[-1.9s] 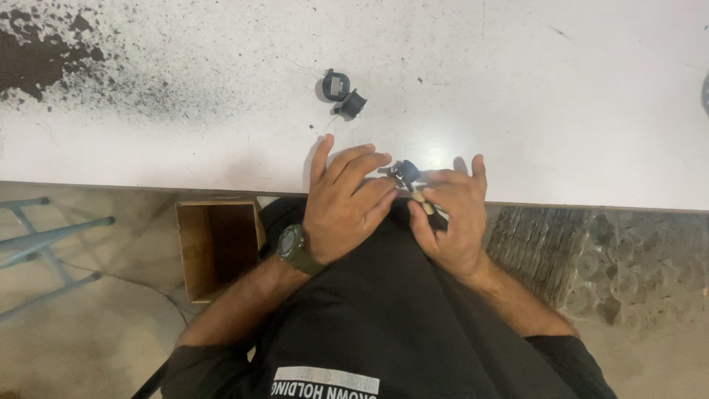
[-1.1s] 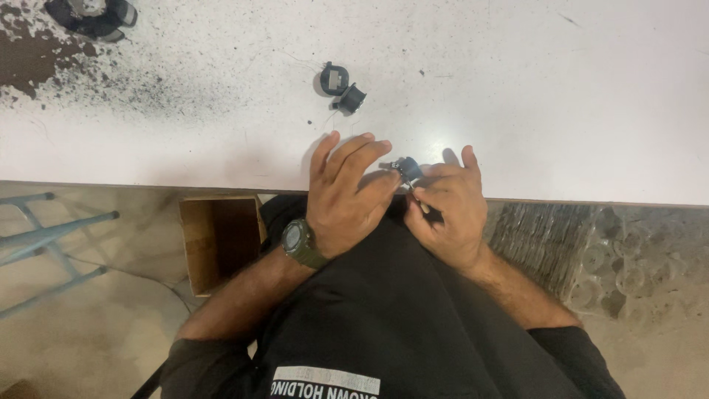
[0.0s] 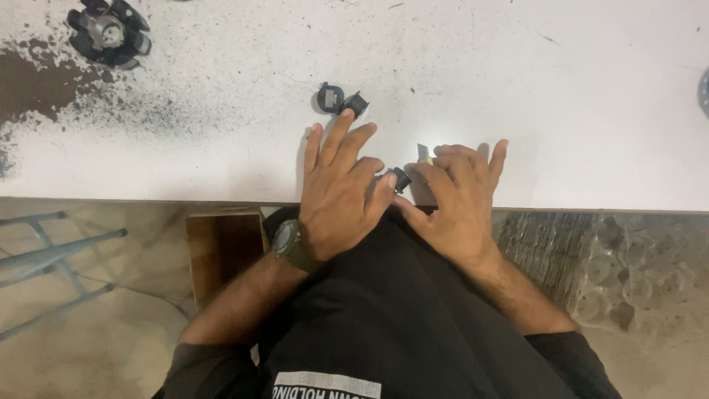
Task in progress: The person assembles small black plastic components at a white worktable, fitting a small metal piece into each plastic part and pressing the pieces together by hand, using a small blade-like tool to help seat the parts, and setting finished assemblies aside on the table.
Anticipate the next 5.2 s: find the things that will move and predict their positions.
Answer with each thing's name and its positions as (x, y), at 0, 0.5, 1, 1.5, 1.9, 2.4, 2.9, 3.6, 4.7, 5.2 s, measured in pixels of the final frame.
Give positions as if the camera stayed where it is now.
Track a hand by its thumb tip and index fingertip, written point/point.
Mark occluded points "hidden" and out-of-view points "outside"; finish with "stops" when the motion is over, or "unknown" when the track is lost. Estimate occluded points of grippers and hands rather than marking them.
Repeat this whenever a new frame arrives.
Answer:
black plastic coil bobbin: (399, 180) (399, 187) (400, 188) (400, 188) (399, 192) (404, 190) (402, 192) (405, 192) (415, 188) (417, 189)
small knife with yellowish handle: (427, 161) (416, 163) (420, 164) (422, 168) (424, 173) (423, 172) (426, 173) (429, 172) (433, 217) (436, 218)
left hand: (387, 182)/(377, 174) (387, 188)/(385, 188) (380, 192)/(382, 173) (379, 201)/(380, 198) (364, 181)/(361, 176) (385, 203)/(394, 194) (385, 193)/(385, 192) (389, 193)/(383, 193) (412, 202)/(408, 171) (415, 202)/(409, 169)
right hand: (401, 199)/(415, 171) (396, 204)/(408, 175) (395, 203)/(412, 179) (396, 204)/(413, 183) (396, 209)/(414, 187) (401, 206)/(416, 185) (401, 209)/(415, 186) (402, 207)/(417, 184) (425, 215)/(439, 206) (430, 215)/(439, 210)

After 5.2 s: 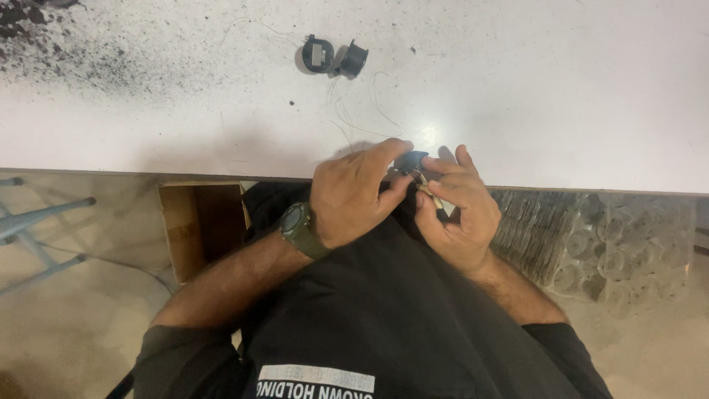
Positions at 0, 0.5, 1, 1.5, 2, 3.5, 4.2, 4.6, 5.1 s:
black plastic coil bobbin: (411, 163) (415, 162) (418, 160) (419, 161) (420, 161) (423, 160) stops

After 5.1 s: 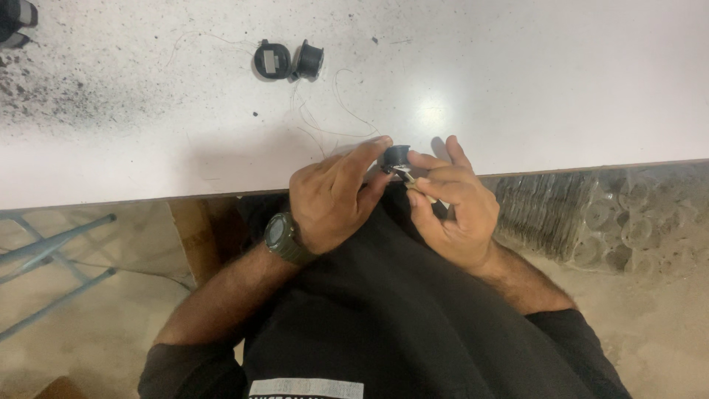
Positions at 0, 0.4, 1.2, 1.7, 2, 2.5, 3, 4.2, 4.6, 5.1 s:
black plastic coil bobbin: (395, 157) (396, 158) (398, 156) (396, 158) (403, 157) outside stops
black plastic coil bobbin: (309, 61) (309, 61) (309, 61) (309, 61) (309, 61) (313, 61) (365, 161) (380, 147) (379, 149) (372, 148)
small knife with yellowish handle: (419, 188) (424, 185) (419, 187) (421, 188) (423, 187) (472, 106) (389, 129) (400, 130) (399, 129) (406, 123)
left hand: (386, 171)/(380, 139) (387, 172)/(383, 138) (387, 171)/(383, 138) (386, 172)/(382, 138) (394, 170)/(388, 133) (332, 69)/(296, 43) (362, 138)/(357, 169) (355, 169)/(361, 147) (365, 170)/(365, 156) (359, 165)/(352, 154)
right hand: (412, 189)/(422, 185) (419, 189)/(428, 177) (414, 191)/(419, 180) (417, 190)/(427, 180) (421, 179)/(429, 174) (471, 129)/(463, 122) (376, 170)/(381, 147) (374, 163)/(395, 145) (377, 168)/(394, 146) (376, 179)/(393, 137)

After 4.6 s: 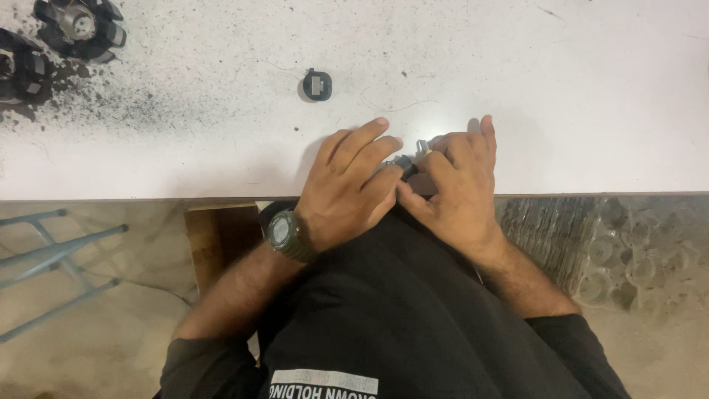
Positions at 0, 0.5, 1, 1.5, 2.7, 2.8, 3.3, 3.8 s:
small knife with yellowish handle: (423, 151) (430, 146) (423, 144) (413, 197) (403, 194) (403, 195) (407, 193) (418, 199)
left hand: (391, 184)/(395, 171) (387, 180)/(383, 168) (377, 182)/(374, 175) (378, 182)/(374, 177) (378, 179)/(377, 172) stops
right hand: (401, 185)/(418, 165) (400, 194)/(418, 157) (398, 186)/(412, 157) (404, 194)/(409, 187) (403, 197)/(405, 196) (402, 193)/(405, 194) (400, 188)/(403, 187) (404, 186)/(406, 183)

